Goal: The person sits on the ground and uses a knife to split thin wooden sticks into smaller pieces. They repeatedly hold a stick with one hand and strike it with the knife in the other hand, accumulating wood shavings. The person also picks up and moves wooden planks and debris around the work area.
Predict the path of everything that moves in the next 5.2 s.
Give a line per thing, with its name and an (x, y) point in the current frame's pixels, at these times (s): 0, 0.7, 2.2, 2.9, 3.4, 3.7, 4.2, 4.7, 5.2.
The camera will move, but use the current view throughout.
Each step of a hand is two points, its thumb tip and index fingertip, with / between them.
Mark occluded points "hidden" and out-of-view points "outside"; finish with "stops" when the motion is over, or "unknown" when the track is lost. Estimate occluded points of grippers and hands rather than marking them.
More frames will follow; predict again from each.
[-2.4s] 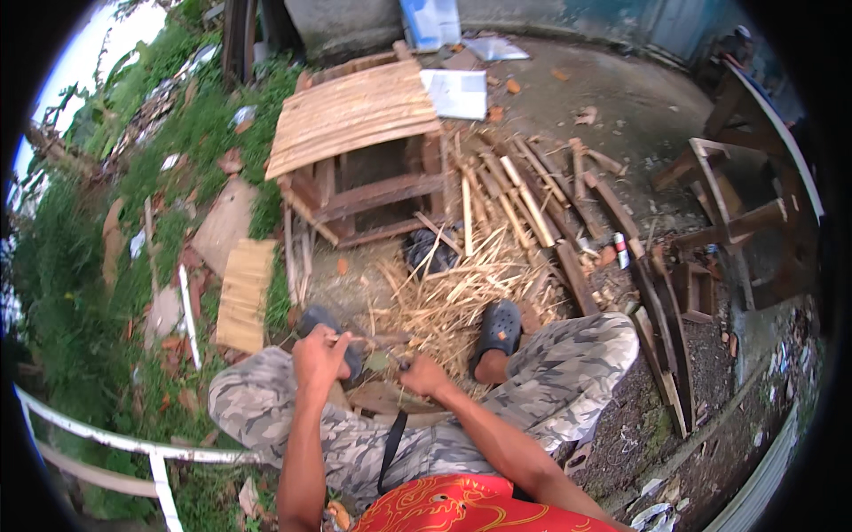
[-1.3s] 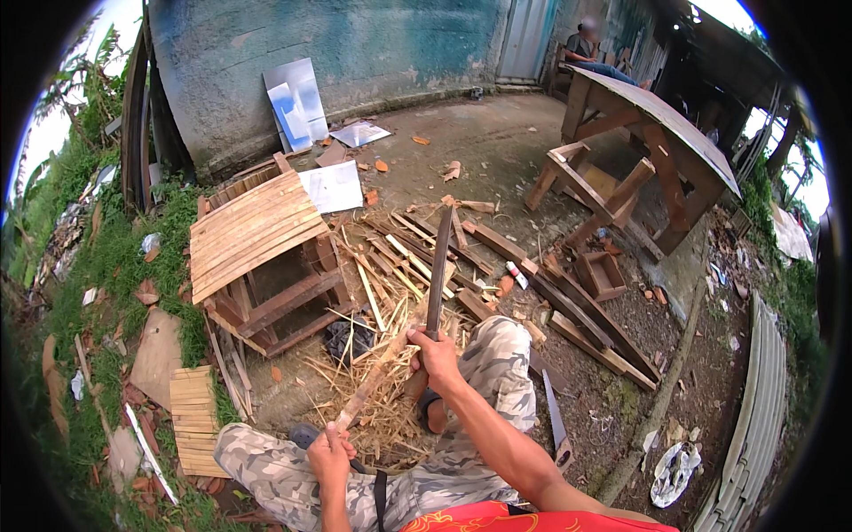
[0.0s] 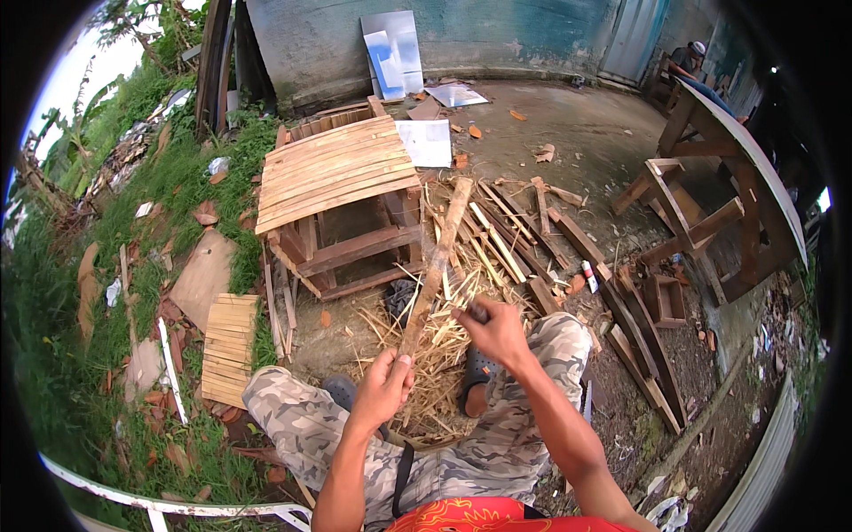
machete: (449, 277) (378, 242) (475, 327) (472, 320) (446, 266) (452, 261) (517, 270) (430, 262) (445, 277)
flat bamboo slat: (437, 266) (428, 222) (451, 246) stops
left hand: (407, 357)/(414, 366) (373, 268)/(363, 276) (308, 148)/(304, 138) (408, 348)/(399, 346) (424, 308)/(421, 305) (449, 328)/(443, 313) (465, 338)/(457, 344) (409, 342)/(407, 339) (405, 309)/(406, 298)
right hand: (457, 316)/(468, 325) (447, 267)/(456, 262) (466, 360)/(469, 372) (464, 349)/(468, 362) (444, 299)/(455, 300) (468, 290)/(473, 292) (516, 294)/(523, 294) (417, 296)/(427, 294) (431, 311)/(438, 311)

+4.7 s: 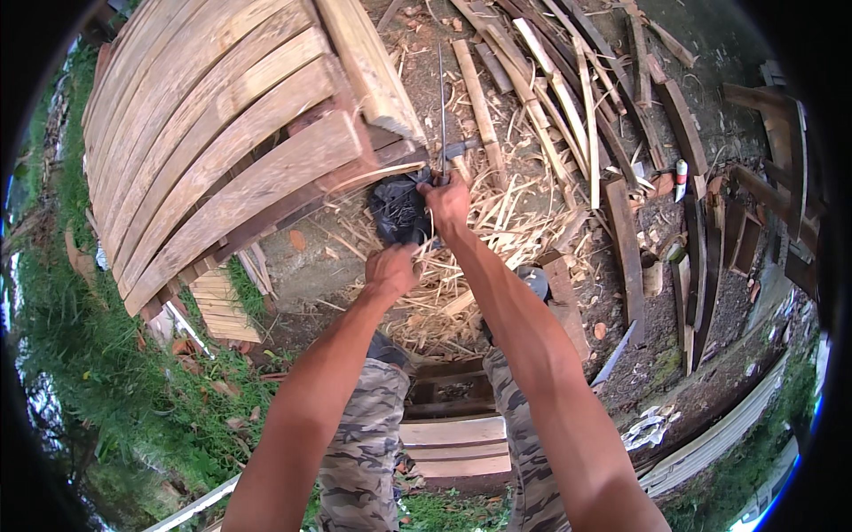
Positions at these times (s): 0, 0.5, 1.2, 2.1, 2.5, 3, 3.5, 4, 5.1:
machete: (442, 122) (469, 152) (516, 255) (510, 262) (456, 264) (514, 365) (563, 381) (616, 381) (701, 426)
black plastic bag: (401, 209) (401, 209) (425, 216) (409, 216) (376, 290) (392, 421) (462, 419) (553, 447) (621, 470)
left hand: (417, 266)/(414, 254) (406, 229)/(405, 207) (404, 206)/(410, 190) (387, 224)/(381, 217) (357, 301)/(360, 304) (359, 409)/(353, 418) (415, 442)/(423, 420) (544, 456)/(544, 436) (571, 478)/(559, 473)
right hand: (424, 187)/(441, 177) (448, 214)/(459, 213) (489, 306)/(496, 303) (470, 314)/(476, 318) (404, 344)/(429, 339) (443, 421)/(449, 415) (479, 438)/(489, 440) (572, 433)/(575, 433) (648, 467)/(659, 461)

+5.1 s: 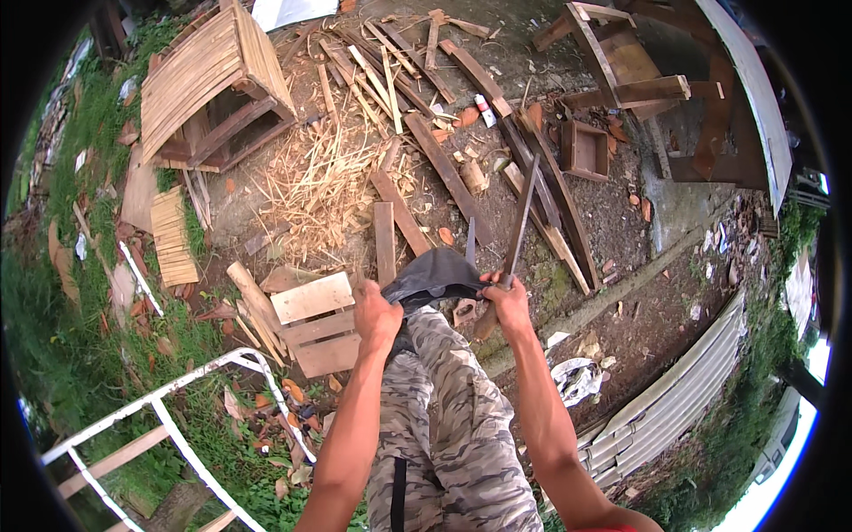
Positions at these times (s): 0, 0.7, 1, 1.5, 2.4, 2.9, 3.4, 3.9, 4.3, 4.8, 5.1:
machete: (519, 233) (552, 251) (559, 235) (546, 222) (523, 168) (415, 102) (388, 93) (411, 88) (513, 98) (588, 251) (594, 269)
black plastic bag: (434, 278) (490, 304) (513, 272) (521, 258) (528, 250) stops
hammer with wooden handle: (317, 127) (317, 127) (317, 127) (317, 127) (317, 127) (317, 127) (315, 136) (304, 97) (324, 92) (547, 295) (563, 316)
left hand: (393, 299)/(374, 286) (463, 313)/(466, 320) (496, 285)/(496, 292) (506, 274)/(494, 272) (419, 248)/(410, 251) (342, 147)/(337, 153) (323, 139)/(315, 147) (319, 99)/(304, 103) (299, 89)/(299, 87) (529, 271)/(530, 280) (534, 304)/(539, 317)
right hand: (484, 293)/(493, 283) (520, 311)/(520, 305) (538, 281)/(537, 276) (544, 257)/(547, 253) (511, 201)/(521, 208) (433, 144)/(446, 145) (411, 134)/(422, 134) (422, 132)/(435, 138) (494, 161)/(502, 173) (554, 304)/(552, 307) (562, 334)/(562, 329)

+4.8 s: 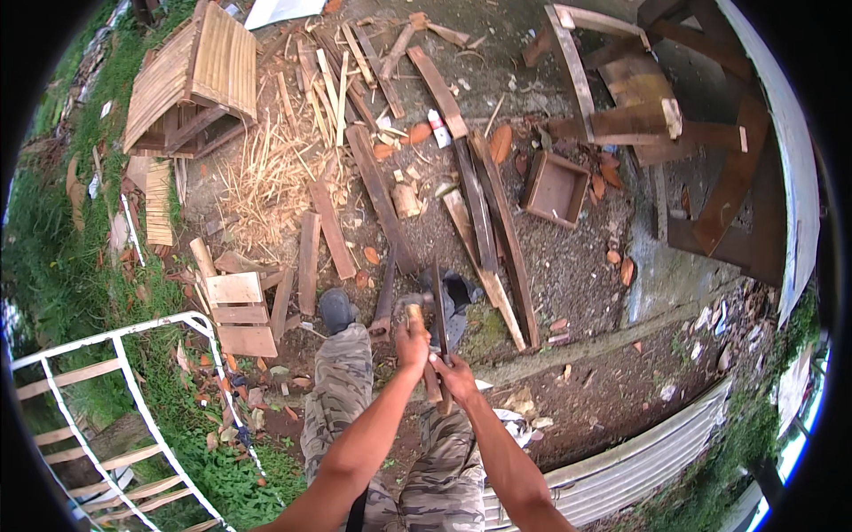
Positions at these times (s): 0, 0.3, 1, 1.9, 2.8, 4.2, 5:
machete: (439, 322) (465, 342) (479, 323) (488, 321) stops
hammer with wooden handle: (422, 348) (446, 374) (472, 331) stops
handsaw: (385, 295) (385, 295) (381, 284) (430, 312) (448, 321) stops
short thin brown plank: (309, 262) (309, 262) (309, 262) (309, 262) (311, 250) (356, 214) (332, 249)
thin reddish-brown plank: (332, 229) (332, 229) (332, 229) (332, 229) (337, 224) (347, 205) hidden
wide dark brown plank: (381, 198) (381, 198) (381, 198) (381, 198) (381, 198) (377, 194) (354, 235)
left hand: (412, 317)/(418, 326) (425, 350)/(436, 363) (389, 327)/(375, 329) (445, 374)/(443, 366) (318, 287)/(299, 276) (371, 225)/(352, 224) (333, 260)/(345, 263)
right hand: (428, 360)/(433, 361) (442, 391)/(449, 385) (475, 344)/(485, 344) (441, 344)/(447, 342) (344, 270)/(367, 247) (387, 227)/(412, 228) (339, 284)/(371, 269)

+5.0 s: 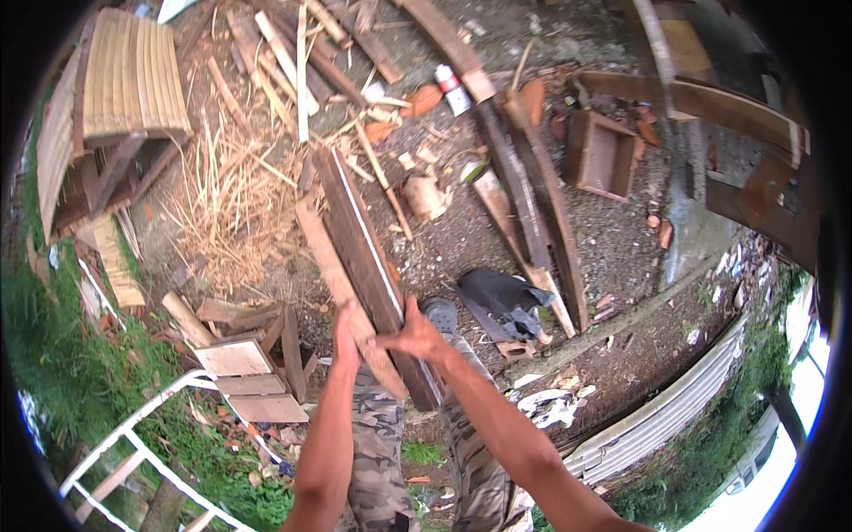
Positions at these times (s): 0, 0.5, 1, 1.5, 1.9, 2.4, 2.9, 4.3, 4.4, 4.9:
short thin brown plank: (346, 295) (418, 363) (653, 289) (714, 160) hidden hidden hidden hidden hidden hidden
wide dark brown plank: (374, 273) (470, 339) (683, 280) (728, 183) hidden hidden hidden hidden hidden hidden
long brown wooden beam: (551, 206) (551, 206) (551, 206) (551, 206) (551, 206) (539, 195) (597, 262) hidden hidden hidden
dark beam with white paint marks: (514, 184) (514, 184) (514, 184) (514, 184) (514, 184) (514, 184) (514, 184) (496, 177) (497, 177) (501, 183)
short reddish wooden block: hidden (533, 168) (533, 168) (533, 168) (533, 168) (533, 168) (533, 168) (533, 168) (535, 187) (536, 185)
left hand: (350, 304)/(363, 297) (404, 371)/(420, 350) (638, 300)/(622, 290) (724, 160)/(706, 147) (646, 209)/(630, 196) (529, 253)/(499, 255) (534, 250)/(522, 255) (538, 240)/(499, 233) (535, 240)/(499, 232) (540, 238)/(505, 235)
right hand: (371, 344)/(402, 302) (459, 426)/(479, 358) (669, 335)/(655, 309) (727, 181)/(712, 181) (660, 203)/(651, 204) (535, 275)/(544, 255) (565, 294)/(565, 278) (547, 254)/(554, 242) (538, 236)/(551, 219) (529, 237)/(541, 221)

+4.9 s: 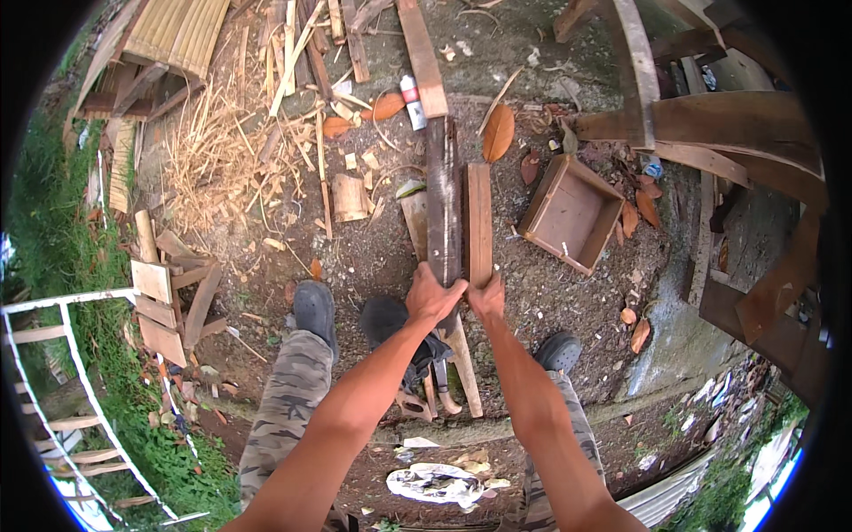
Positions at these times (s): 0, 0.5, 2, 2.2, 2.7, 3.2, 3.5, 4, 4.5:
dark beam with white paint marks: (443, 213) (462, 339) hidden hidden hidden hidden hidden hidden hidden
short reddish wooden block: (479, 223) (615, 322) hidden hidden hidden hidden hidden hidden hidden
pale weathered wooden beam: (446, 313) (446, 313) (446, 313) (446, 313) (437, 292) (566, 385) (727, 317) hidden hidden
left hand: (462, 282)/(427, 268) (435, 406)/(423, 388) (489, 433)/(469, 416) (455, 436)/(441, 436) (372, 387)/(368, 384) (469, 424)/(462, 420) (491, 420)/(486, 413) (413, 404)/(414, 408) (264, 209)/(265, 225)
right hand: (463, 284)/(488, 274) (558, 367)/(550, 356) (641, 290)/(638, 290) (478, 356)/(489, 347) (442, 363)/(468, 338) (507, 454)/(534, 430) (706, 325)/(711, 335) (556, 359)/(572, 353) (412, 122)/(441, 119)

